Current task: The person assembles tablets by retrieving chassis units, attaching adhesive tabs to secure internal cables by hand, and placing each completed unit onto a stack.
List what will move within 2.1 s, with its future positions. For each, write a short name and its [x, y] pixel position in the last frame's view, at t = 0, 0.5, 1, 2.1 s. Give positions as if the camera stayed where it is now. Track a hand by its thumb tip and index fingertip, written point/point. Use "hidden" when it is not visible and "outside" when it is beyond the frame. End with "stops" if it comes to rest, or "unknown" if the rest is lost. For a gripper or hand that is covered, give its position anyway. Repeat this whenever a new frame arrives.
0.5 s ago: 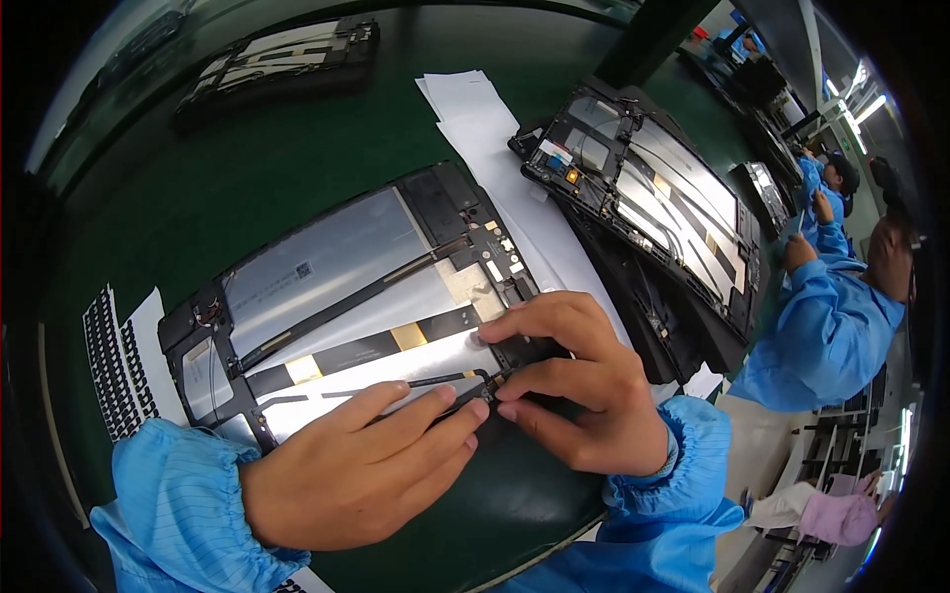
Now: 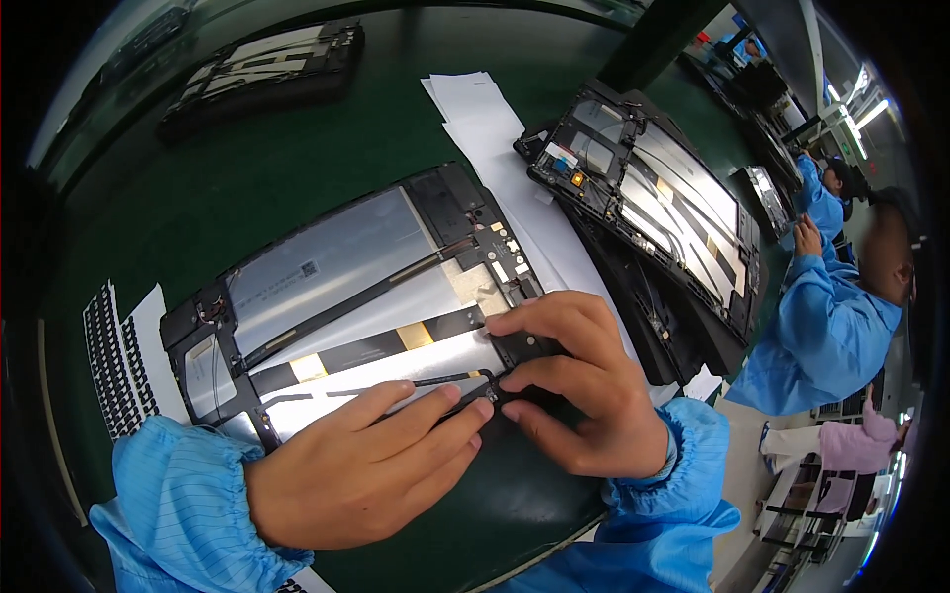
right hand: [523, 405]/[528, 391] [521, 403]/[520, 390] [512, 399]/[508, 392] unknown

